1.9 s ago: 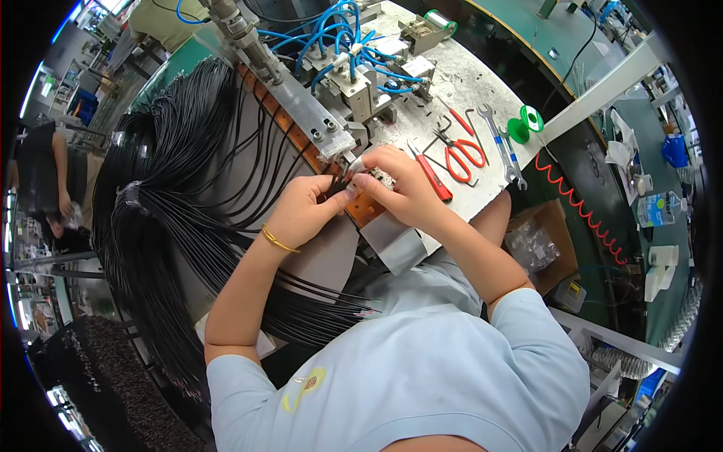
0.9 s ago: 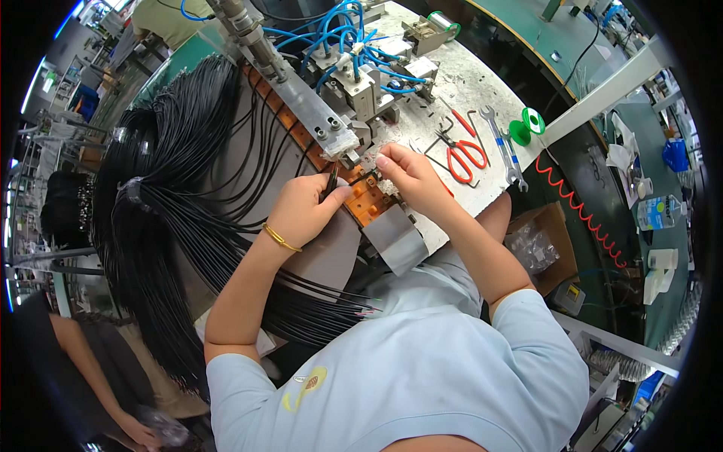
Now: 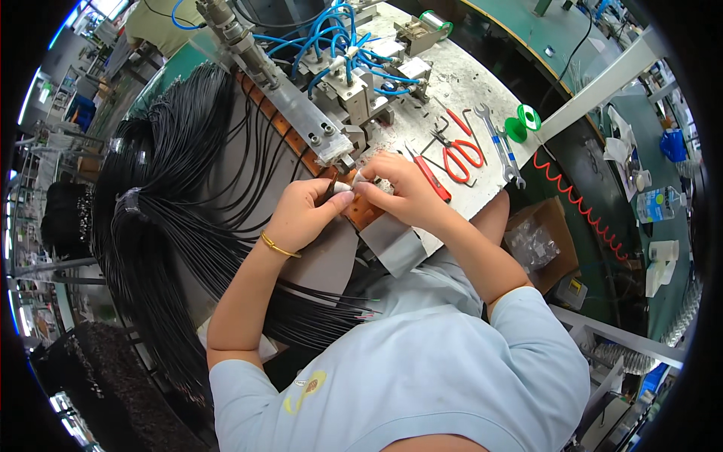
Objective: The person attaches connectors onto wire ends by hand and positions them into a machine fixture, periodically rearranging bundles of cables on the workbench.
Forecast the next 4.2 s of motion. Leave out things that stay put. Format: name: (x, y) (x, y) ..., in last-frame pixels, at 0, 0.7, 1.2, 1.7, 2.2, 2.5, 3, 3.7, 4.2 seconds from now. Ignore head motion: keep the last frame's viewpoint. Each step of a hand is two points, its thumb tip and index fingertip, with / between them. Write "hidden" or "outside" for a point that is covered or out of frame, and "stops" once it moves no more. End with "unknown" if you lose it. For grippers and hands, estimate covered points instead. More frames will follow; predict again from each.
handful of black cables: (328, 192) (322, 190) (327, 195) (334, 192) (323, 197) (319, 200) (321, 200) (313, 202) (317, 198)
left hand: (350, 200)/(343, 204) (344, 195)/(336, 196) (339, 197)/(328, 190) (345, 199)/(340, 196) (345, 202)/(342, 197) (344, 206)/(342, 198) (345, 206)/(343, 199) (334, 206)/(334, 202) (334, 204)/(333, 199)
right hand: (360, 191)/(363, 185) (362, 181)/(368, 179) (367, 172)/(376, 173) (370, 178)/(373, 171) (369, 188)/(370, 178) (370, 187)/(371, 180) (370, 189)/(373, 182) (371, 190)/(373, 184) (383, 185)/(382, 179)

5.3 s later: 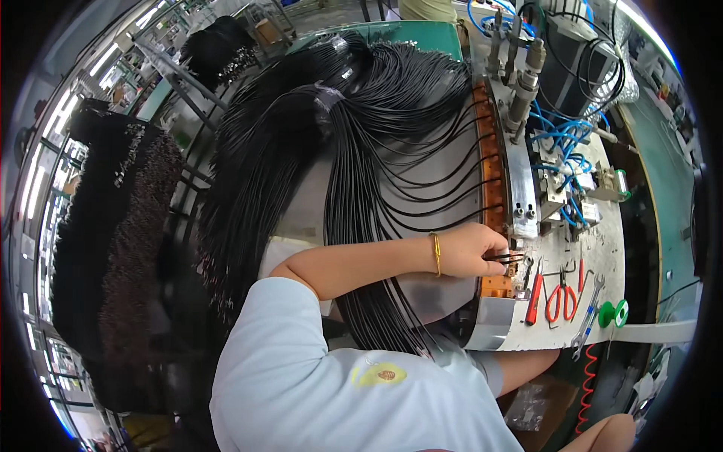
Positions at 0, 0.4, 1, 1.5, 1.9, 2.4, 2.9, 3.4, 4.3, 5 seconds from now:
handful of black cables: (502, 258) (507, 250) (505, 253) (508, 253) (516, 269) (472, 235) (486, 231) (484, 234) (485, 249) (492, 249)
left hand: (502, 273)/(495, 266) (504, 272)/(499, 263) (504, 270)/(498, 262) (508, 269)/(502, 262) (515, 281)/(510, 271) (479, 252)/(478, 247) (482, 233)/(478, 237) (500, 250)/(493, 249) (496, 262)/(487, 261) (502, 265)/(498, 263)

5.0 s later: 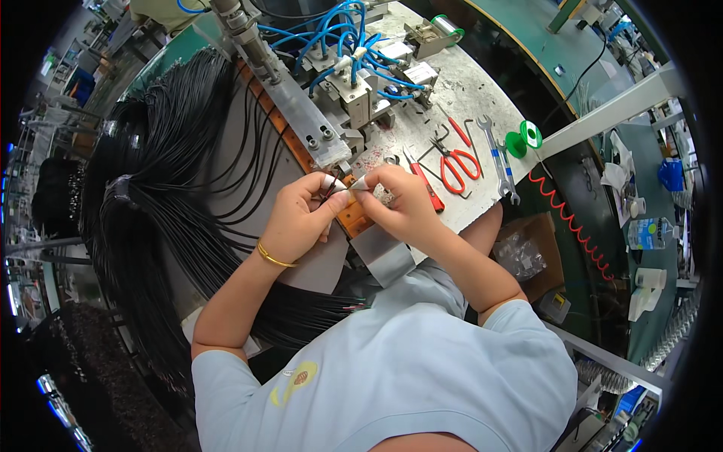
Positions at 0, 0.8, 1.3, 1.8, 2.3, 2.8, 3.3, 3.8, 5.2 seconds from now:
left hand: (348, 200)/(345, 200) (346, 195)/(344, 201) (341, 206)/(335, 200) (342, 200)/(330, 200) (345, 204)/(336, 217) (345, 206)/(335, 222) (342, 199)/(339, 204) stops
right hand: (360, 193)/(362, 189) (369, 182)/(373, 177) (370, 175)/(375, 182) (373, 170)/(378, 173) (355, 198)/(355, 191) (352, 202)/(354, 192) (357, 201)/(357, 192) (357, 191)/(358, 188) (364, 189)/(363, 185)

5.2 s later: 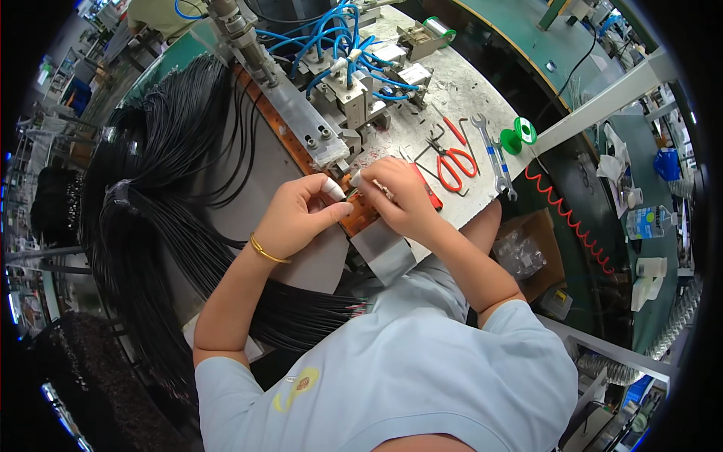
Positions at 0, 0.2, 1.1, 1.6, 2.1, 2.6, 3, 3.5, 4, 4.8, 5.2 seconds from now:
handful of black cables: (324, 202) (325, 204) (340, 233) (320, 191) (335, 203) (327, 196) (320, 201) (323, 201) (326, 191) (332, 201) (334, 200)
left hand: (347, 207)/(341, 204) (345, 207)/(339, 206) (360, 249)/(349, 245) (336, 194)/(327, 199) (349, 208)/(341, 211) (344, 201)/(333, 209) (337, 201)/(325, 202) (334, 204)/(324, 202) (336, 197)/(331, 192) (344, 204)/(339, 202) (347, 204)/(341, 204)
right hand: (364, 188)/(363, 184) (360, 189)/(362, 188) (377, 173)/(381, 173) (376, 177)/(380, 174) (357, 196)/(359, 188) (362, 201)/(365, 195) (373, 173)/(375, 184) (365, 172)/(374, 180) (374, 179)/(380, 175) (360, 200)/(364, 190) (361, 201)/(364, 191)

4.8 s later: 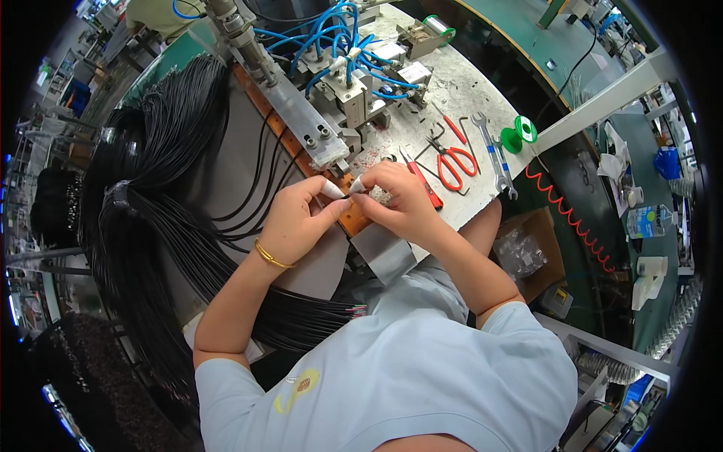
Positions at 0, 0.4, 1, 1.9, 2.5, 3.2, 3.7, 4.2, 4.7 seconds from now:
large tied bundle of black cables: (134, 203) (134, 203) (134, 203) (134, 203) (134, 203) (155, 132) (163, 114) (131, 217) (126, 234)
left hand: (343, 205)/(338, 202) (346, 204)/(340, 204) (343, 202)/(339, 209) (302, 287)/(295, 275) unknown
right hand: (359, 200)/(363, 190) (360, 201)/(363, 191) (360, 192)/(362, 191) (381, 176)/(387, 180) (411, 279)/(415, 274) (436, 261)/(465, 244) (442, 275)/(467, 259) (409, 279)/(418, 259) (399, 299)/(400, 286)

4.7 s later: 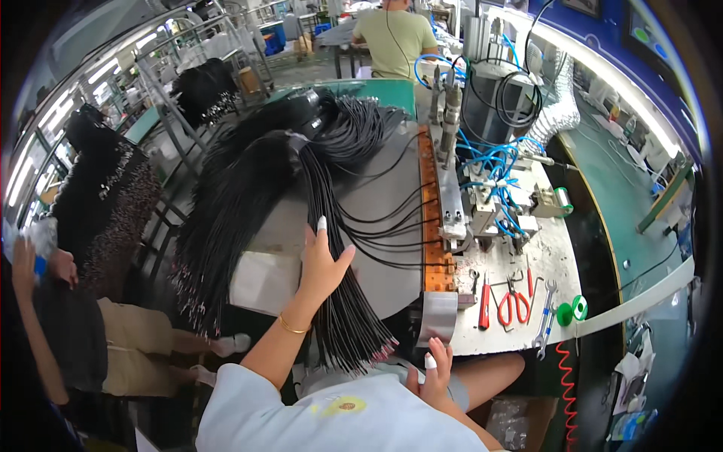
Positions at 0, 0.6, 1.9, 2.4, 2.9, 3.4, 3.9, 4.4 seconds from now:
large tied bundle of black cables: (291, 158) (303, 147) stops
handful of black cables: hidden hidden (333, 236) (421, 334) (425, 250) stops
left hand: (342, 241)/(314, 214) (318, 134)/(310, 125) (332, 231)/(339, 225) (413, 312)/(413, 303) (436, 264)/(422, 272) (436, 263)/(428, 265) (433, 259)/(426, 256) (431, 265)/(422, 264)
right hand: (411, 366)/(422, 354) (378, 361)/(384, 345) (444, 359)/(441, 347) (472, 295)/(469, 283) (446, 265)/(447, 261) (446, 270)/(450, 266) (454, 264)/(456, 270) (459, 268)/(461, 271)

